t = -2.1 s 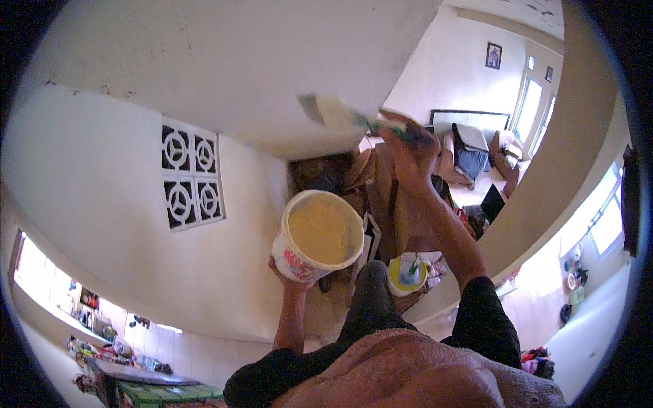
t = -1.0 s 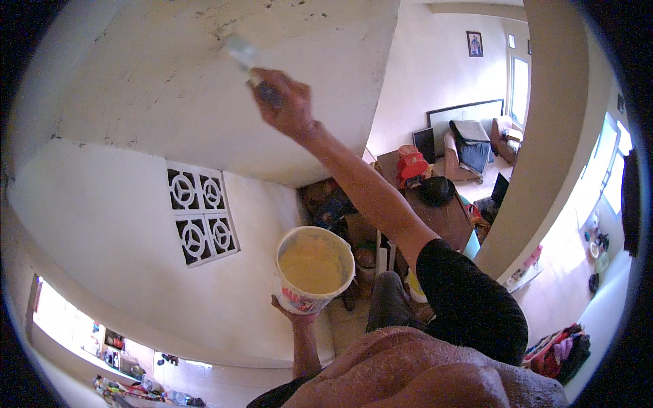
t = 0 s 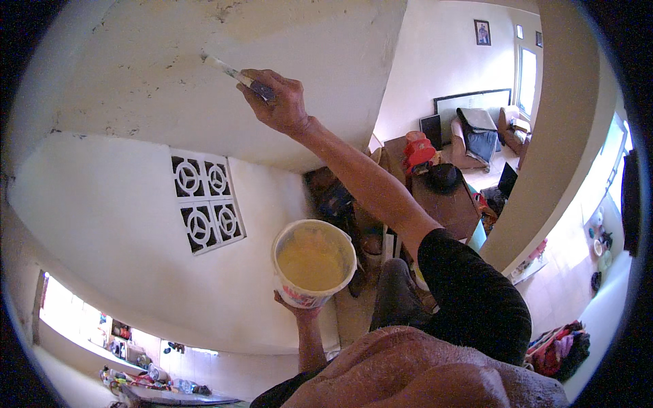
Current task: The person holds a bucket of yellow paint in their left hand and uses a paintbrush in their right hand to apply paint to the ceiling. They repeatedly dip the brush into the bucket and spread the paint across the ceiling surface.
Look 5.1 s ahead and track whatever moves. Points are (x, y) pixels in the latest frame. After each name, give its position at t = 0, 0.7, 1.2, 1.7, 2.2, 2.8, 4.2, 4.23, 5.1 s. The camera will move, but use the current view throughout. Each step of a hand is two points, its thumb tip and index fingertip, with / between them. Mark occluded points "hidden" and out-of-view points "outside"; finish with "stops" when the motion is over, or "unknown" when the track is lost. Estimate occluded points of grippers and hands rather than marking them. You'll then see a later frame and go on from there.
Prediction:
white paint bucket with red label: (313, 262) (327, 252) (330, 254) (330, 249) (322, 245) (335, 245) hidden hidden (312, 263)
paintbrush with green and dark handle: (237, 75) (343, 223) (340, 229) (335, 240) (333, 227) (338, 225) (285, 66) (276, 73) (292, 70)
left hand: (273, 293)/(290, 268) (283, 289)/(293, 263) (282, 281)/(301, 260) (286, 279)/(304, 258) (279, 270)/(298, 248) (287, 274)/(306, 252) unknown
right hand: (249, 84)/(251, 72) (347, 213)/(362, 208) (337, 230)/(346, 222) (337, 232)/(342, 235) (341, 223)/(344, 218) (350, 226)/(351, 221) (295, 78)/(299, 66) (288, 83)/(291, 69) (297, 81)/(301, 71)

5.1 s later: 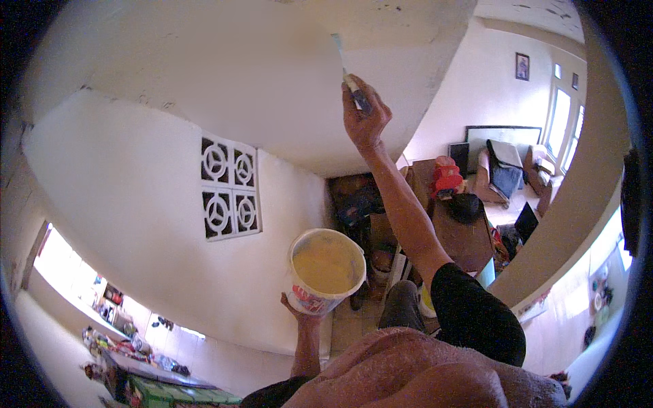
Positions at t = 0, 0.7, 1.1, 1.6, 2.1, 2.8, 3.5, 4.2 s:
white paint bucket with red label: (325, 270) (324, 263) (337, 267) (343, 265) (359, 258) (367, 253) stops
paintbrush with green and dark handle: (347, 75) (338, 241) (345, 256) (363, 237) (365, 237) (379, 253) (388, 255) (388, 244)
left hand: (281, 295)/(302, 275) (275, 289)/(293, 270) (284, 287)/(303, 268) (292, 285)/(310, 269) (309, 269)/(335, 252) (317, 265)/(341, 249) (314, 273)/(323, 259) (311, 266)/(331, 254)
right hand: (350, 87)/(356, 78) (343, 231)/(357, 227) (344, 254)/(353, 244) (366, 247)/(368, 236) (373, 241)/(373, 235) (389, 249)/(386, 245) (401, 247)/(399, 246) (403, 239)/(402, 236)

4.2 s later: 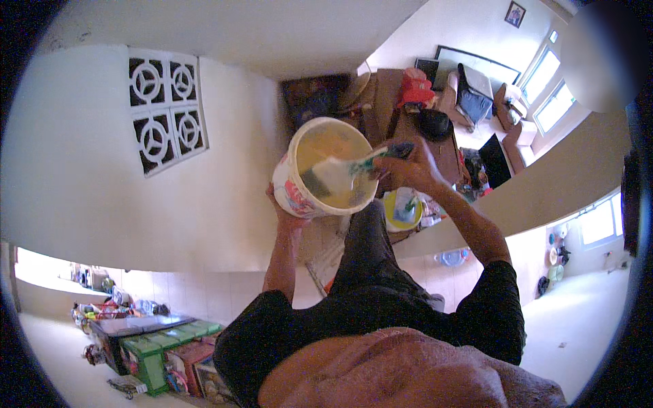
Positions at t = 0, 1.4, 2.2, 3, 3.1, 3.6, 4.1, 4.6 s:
white paint bucket with red label: (325, 168) (296, 185) hidden (279, 187) (291, 185) (317, 201) (305, 199) (299, 201)
paintbrush with green and dark handle: (357, 166) outside (484, 1) (337, 31) (337, 93) (330, 183) (327, 172) (314, 198)
left hand: (265, 186)/(286, 169) (246, 208)/(266, 185) unknown
right hand: (377, 162)/(374, 158) (469, 7)/(474, 6) (487, 9)/(492, 9) (357, 46)/(360, 38) (360, 96)/(359, 89) (328, 175)/(337, 171) (339, 185)/(342, 182) (327, 198)/(332, 194)

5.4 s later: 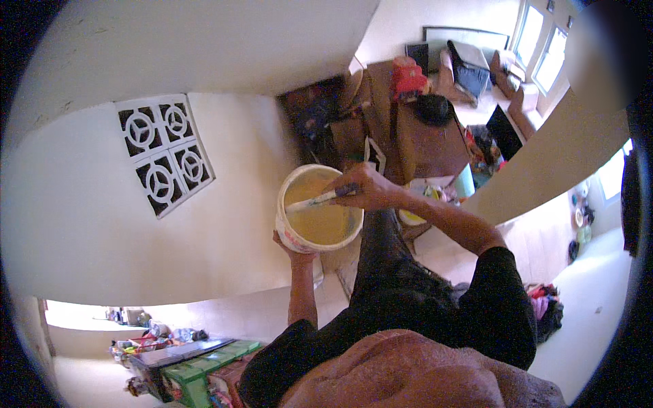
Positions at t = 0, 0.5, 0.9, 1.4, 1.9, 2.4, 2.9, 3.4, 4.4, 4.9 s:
white paint bucket with red label: (318, 209) (309, 211) (302, 215) (297, 222) (291, 221) (285, 220) (305, 214) (316, 224) (317, 225) (318, 211)
paintbrush with green and dark handle: (320, 199) (294, 58) outside outside outside (247, 24) (315, 187) (320, 205) (310, 211) (331, 214)
left hand: (273, 233)/(291, 211) (268, 239)/(286, 213) (261, 247)/(276, 221) (256, 252)/(271, 226) unknown
right hand: (339, 200)/(332, 190) (321, 76)/(323, 62) outside outside outside (257, 38)/(263, 24) (317, 174)/(325, 167) (315, 200)/(332, 192) (324, 214)/(318, 208) (343, 199)/(343, 202)

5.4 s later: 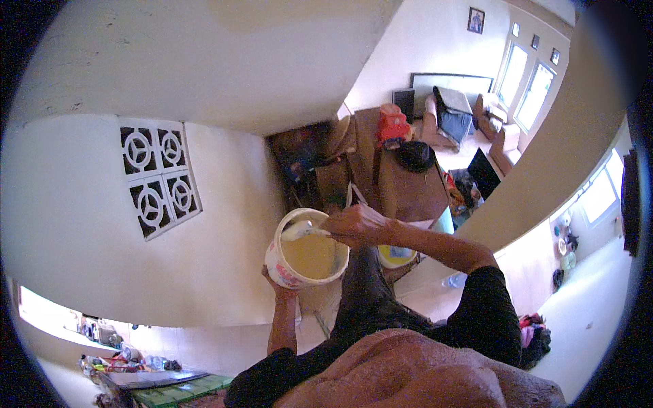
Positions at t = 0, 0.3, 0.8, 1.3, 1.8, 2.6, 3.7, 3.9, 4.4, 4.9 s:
white paint bucket with red label: (307, 249) (307, 242) (311, 241) (311, 236) (301, 241) (286, 257) (286, 262) (285, 265) (276, 263) (289, 239)
paintbrush with green and dark handle: (312, 231) (322, 240) (319, 220) (331, 246) (327, 185) (404, 55) (404, 59) (362, 53) (268, 114) (297, 224)
left hand: (264, 265)/(284, 248) (262, 260)/(279, 242) (264, 261)/(279, 242) (266, 257)/(279, 240) (259, 261)/(274, 241) (244, 282)/(262, 260) (246, 285)/(264, 264) (244, 288)/(262, 267) (239, 286)/(253, 267) (240, 263)/(256, 245)
right hand: (333, 236)/(327, 227) (335, 229)/(335, 230) (346, 225)/(335, 216) (355, 238)/(348, 228) (355, 190)/(352, 179) (400, 63)/(402, 62) (401, 67)/(403, 65) (354, 63)/(358, 61) (294, 125)/(295, 112) (315, 215)/(313, 211)

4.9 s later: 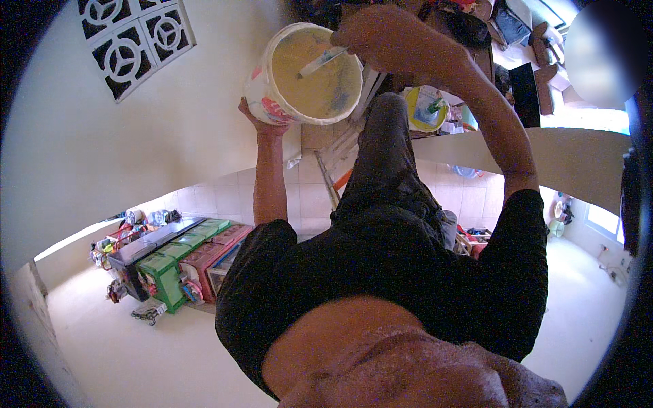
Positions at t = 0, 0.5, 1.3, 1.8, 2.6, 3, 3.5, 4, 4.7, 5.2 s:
white paint bucket with red label: (304, 74) (310, 75) (318, 74) (313, 70) (316, 68) (321, 63) (304, 77) (291, 90) (278, 101) (281, 100)
paintbrush with green and dark handle: (326, 57) (323, 73) (327, 75) (341, 34) (333, 34) (347, 61) outside hidden hidden hidden
left hand: (238, 104)/(260, 80) (245, 95)/(267, 71) (261, 100)/(271, 83) (254, 92)/(282, 67) (255, 95)/(275, 71) (257, 86)/(281, 67) (248, 105)/(271, 78) (238, 120)/(261, 94) (232, 131)/(254, 104) (232, 133)/(254, 105)
right hand: (357, 49)/(354, 43) (335, 62)/(332, 60) (346, 65)/(344, 63) (374, 56)/(364, 40) (380, 48)/(370, 33) (376, 58)/(372, 49) outside unknown

